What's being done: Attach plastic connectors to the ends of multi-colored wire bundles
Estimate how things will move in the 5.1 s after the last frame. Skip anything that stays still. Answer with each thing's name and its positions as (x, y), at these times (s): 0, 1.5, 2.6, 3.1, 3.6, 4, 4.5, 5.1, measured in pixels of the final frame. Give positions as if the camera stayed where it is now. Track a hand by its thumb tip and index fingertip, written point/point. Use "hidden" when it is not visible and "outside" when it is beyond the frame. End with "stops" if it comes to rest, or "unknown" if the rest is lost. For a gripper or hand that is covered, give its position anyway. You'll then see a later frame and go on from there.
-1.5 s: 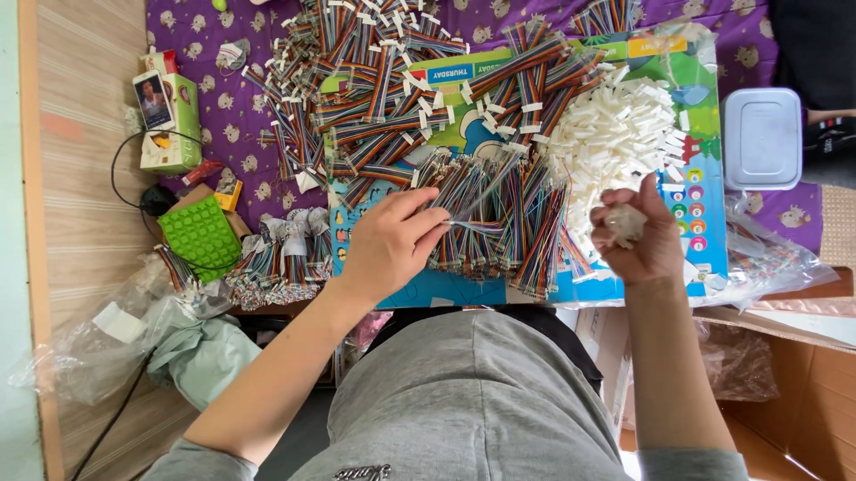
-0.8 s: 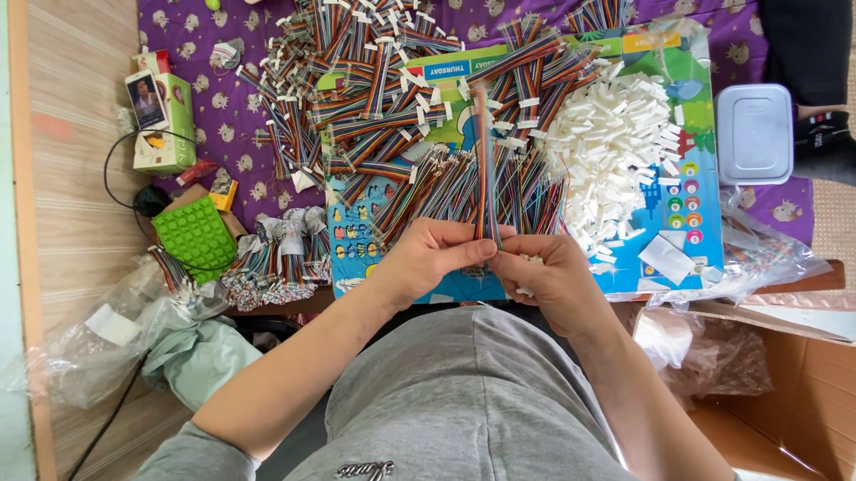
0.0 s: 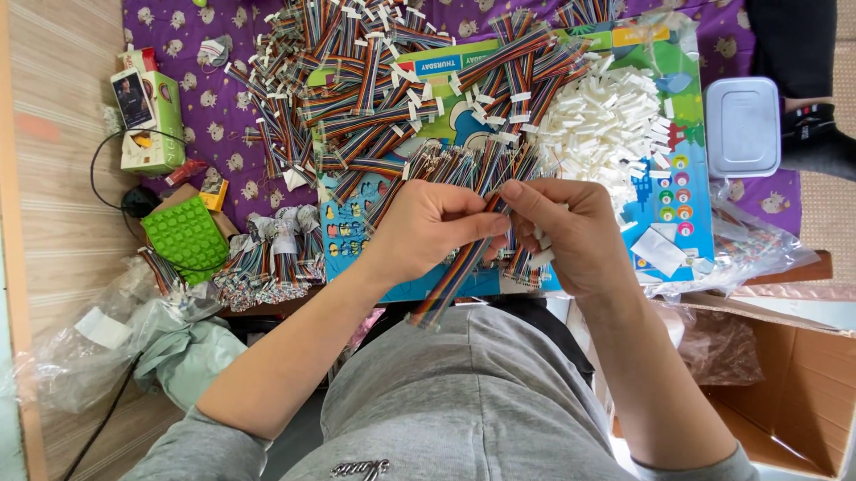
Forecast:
rainbow ribbon wire bundle: (461, 261) (446, 253) (439, 266) (440, 268) (428, 261) (424, 273) (406, 272) (407, 264)
handful of white plastic connectors: (540, 249) (536, 244) (529, 252) (525, 253) (523, 239) (517, 254) (525, 268) (535, 266)
left hand: (508, 228)/(502, 240) (489, 213)/(494, 218) (491, 228)/(496, 233) (490, 232)/(494, 239) (470, 226)/(477, 229) (476, 252)/(480, 257) (462, 271)/(464, 273) (463, 263)/(466, 266)
right hand: (509, 189)/(501, 198) (514, 182)/(496, 207) (509, 196)/(493, 222) (502, 198)/(491, 223) (516, 219)/(494, 202) (487, 235)/(483, 226) (489, 254)/(479, 246) (497, 256)/(487, 242)

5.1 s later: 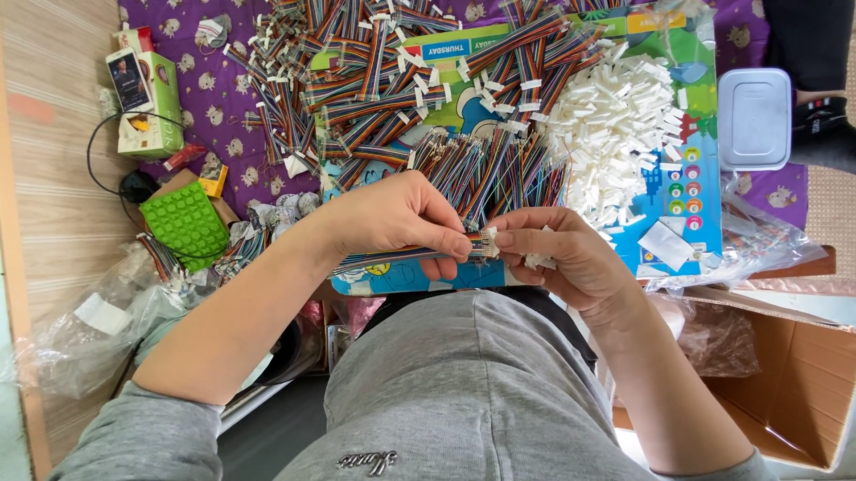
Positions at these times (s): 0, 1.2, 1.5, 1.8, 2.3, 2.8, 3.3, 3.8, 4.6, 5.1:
rainbow ribbon wire bundle: (409, 254) (408, 254) (407, 254) (407, 254) (407, 255) (406, 256) (409, 260) (404, 252) (410, 237) (386, 194)
handful of white plastic connectors: (539, 257) (537, 253) (535, 252) (534, 250) (532, 250) (529, 240) (521, 240) (514, 244) (517, 235) (536, 228)
left hand: (467, 254)/(469, 256) (466, 254)/(468, 260) (464, 252)/(469, 259) (462, 253)/(470, 260) (461, 254)/(468, 261) (465, 252)/(468, 259) (463, 250)/(466, 257) (457, 248)/(460, 268) (457, 233)/(448, 258) (431, 194)/(436, 207)
right hand: (500, 247)/(491, 232) (494, 246)/(486, 230) (492, 243)/(485, 231) (487, 247)/(482, 236) (486, 240)/(482, 237) (482, 240)/(480, 232) (476, 235)/(477, 233) (475, 238)/(474, 236) (472, 227)/(473, 222) (495, 207)/(488, 203)

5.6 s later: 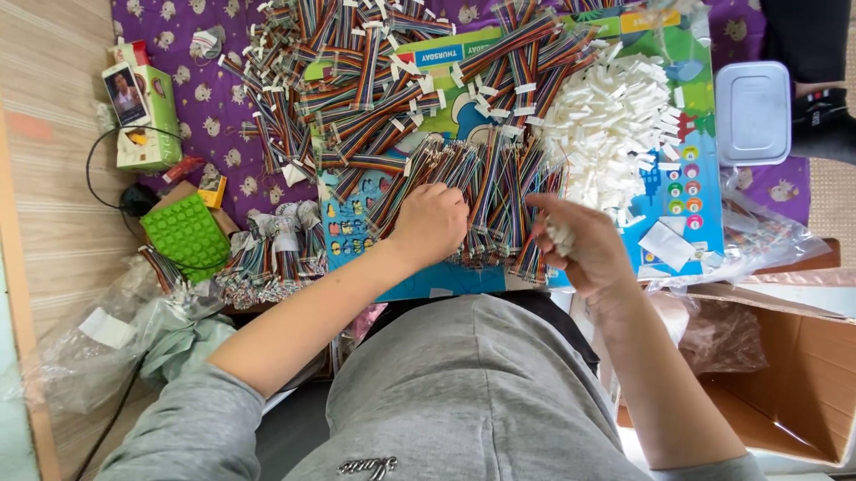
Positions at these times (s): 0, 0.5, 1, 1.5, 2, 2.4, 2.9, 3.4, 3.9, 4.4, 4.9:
rainbow ribbon wire bundle: hidden (481, 200) (471, 190) (480, 188) (476, 184) (463, 179) (463, 180) (463, 200) (473, 266) (470, 264) (463, 277)
handful of white plastic connectors: (558, 237) (511, 251) (524, 277) (540, 272) (534, 280) (535, 264) (540, 265) (547, 260) (556, 253) (564, 254) (553, 253)
left hand: (469, 219)/(456, 219) (472, 217)/(467, 222) (497, 241)/(498, 233) (478, 191)/(489, 204) (497, 235)/(509, 215) (497, 212)/(496, 217) (468, 156)/(485, 157) (462, 130)/(477, 131) (507, 224)/(510, 225) (508, 227)/(511, 224) (517, 233)/(518, 240)
right hand: (555, 195)/(530, 205) (490, 213)/(483, 225) (495, 255)/(489, 255) (512, 250)/(506, 254) (505, 244)/(498, 250) (496, 244)/(490, 257) (498, 252)/(492, 263) (494, 278)/(483, 280) (514, 202)/(501, 191) (539, 188)/(520, 197) (509, 195)/(501, 197)

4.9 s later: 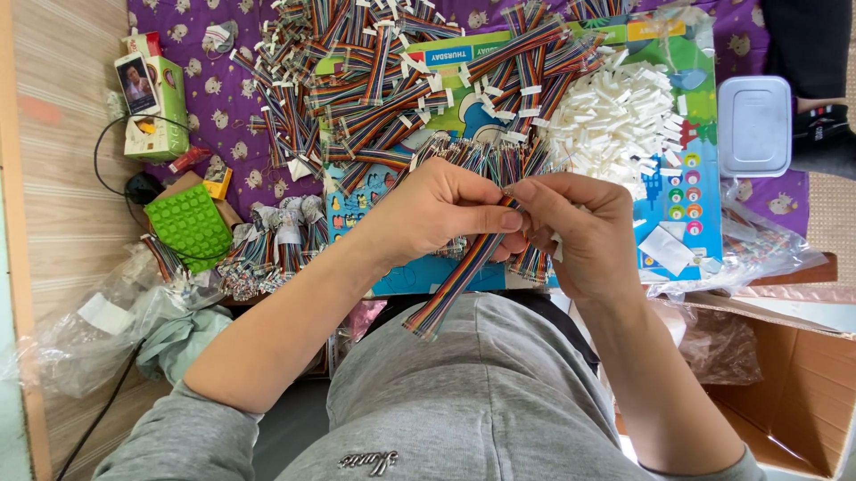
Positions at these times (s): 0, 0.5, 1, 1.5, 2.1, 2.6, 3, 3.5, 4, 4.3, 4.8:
rainbow ribbon wire bundle: (465, 266) (442, 230) (432, 275) (431, 262) (423, 255) (420, 250) (421, 249) (419, 250) (418, 254) (422, 258) (419, 246)
handful of white plastic connectors: (555, 244) (547, 226) (519, 249) (533, 266) (551, 264) (549, 262) (542, 255) (542, 253) (539, 245) (537, 242) (527, 247)
left hand: (520, 224)/(520, 232) (498, 204)/(504, 212) (494, 265)/(496, 268) (489, 239)/(494, 243) (481, 258)/(481, 262) (481, 254)/(484, 259) (484, 257)/(486, 261) (481, 258)/(488, 263) (479, 257)/(485, 262) (481, 252)/(484, 262) (468, 246)/(475, 266)
right hand: (513, 187)/(506, 189) (552, 191)/(517, 171) (504, 215)/(494, 205) (498, 242)/(490, 227) (511, 250)/(503, 228) (509, 249)/(501, 232) (508, 253)/(503, 238) (506, 254)/(506, 241) (497, 249)/(498, 240) (499, 243)/(501, 236) (484, 250)/(485, 241)

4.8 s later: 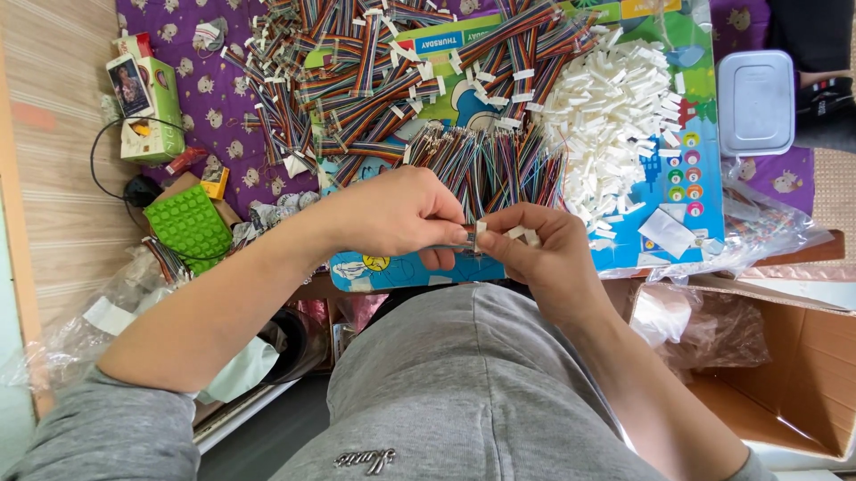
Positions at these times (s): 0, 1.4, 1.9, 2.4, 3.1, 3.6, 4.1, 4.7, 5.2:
rainbow ribbon wire bundle: (408, 238) (404, 201) (372, 71) stops
rainbow ribbon wire bundle: hidden hidden hidden (482, 185) (498, 168) (463, 176) (463, 246) (454, 252) (447, 250)
handful of white plastic connectors: (523, 235) (522, 212) (545, 232) (528, 262) (528, 280) (540, 259) (554, 234) (534, 239) (540, 236)
left hand: (462, 236)/(471, 256) (468, 196)/(463, 216) (449, 244)/(452, 209) (474, 229)/(484, 219) (510, 194)/(516, 198) (451, 96)/(473, 95) (513, 219)/(518, 219) (506, 225)/(511, 226) (499, 231)/(505, 237)
right hand: (479, 240)/(481, 230) (488, 207)/(486, 206) (531, 194)/(514, 198) (501, 231)/(493, 246) (489, 252)/(501, 277) (484, 270)/(502, 298) (530, 169)/(511, 191) (514, 183)/(507, 199) (522, 213)/(496, 187)

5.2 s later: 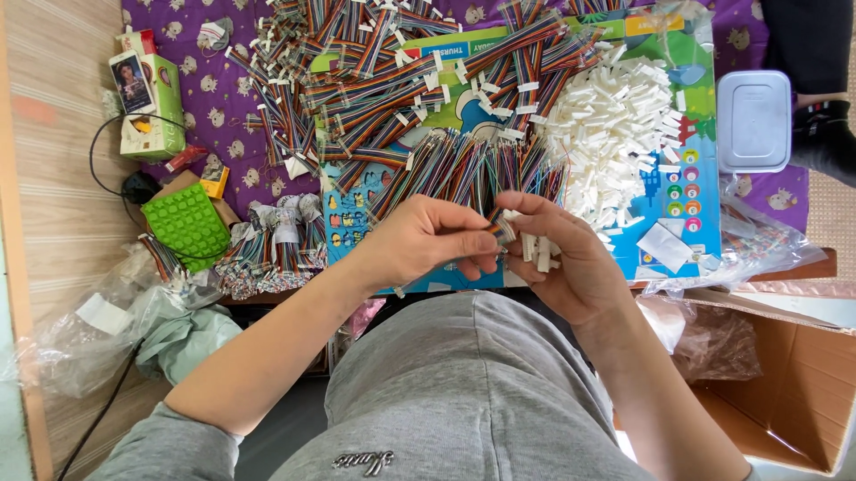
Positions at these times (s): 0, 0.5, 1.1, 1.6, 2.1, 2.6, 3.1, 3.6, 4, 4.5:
rainbow ribbon wire bundle: (444, 261) (434, 259) (419, 259) (416, 257) (412, 261) (413, 261) (428, 239) (383, 89) stops
rainbow ribbon wire bundle: hidden hidden hidden hidden hidden hidden hidden hidden (461, 191) (500, 173)
handful of white plastic connectors: (536, 249) (543, 276) (553, 271) (553, 266) (540, 250) (532, 255) (535, 250) (549, 237) (522, 258) (526, 282)
left hand: (496, 243)/(502, 249) (495, 254)/(500, 261) (480, 269)/(482, 271) (479, 260)/(485, 265) (474, 258)/(482, 265) (469, 260)/(468, 283) (476, 230)/(461, 254) (428, 103)/(425, 52) (452, 237)/(440, 228) (482, 236)/(494, 218)
right hand: (520, 226)/(495, 199) (508, 250)/(493, 231) (510, 259)/(502, 239) (506, 258)/(500, 239) (493, 251)/(493, 240) (483, 257)/(487, 247) (493, 235)/(495, 228) (553, 182)/(527, 205) (506, 220)/(489, 230) (482, 249)/(491, 267)

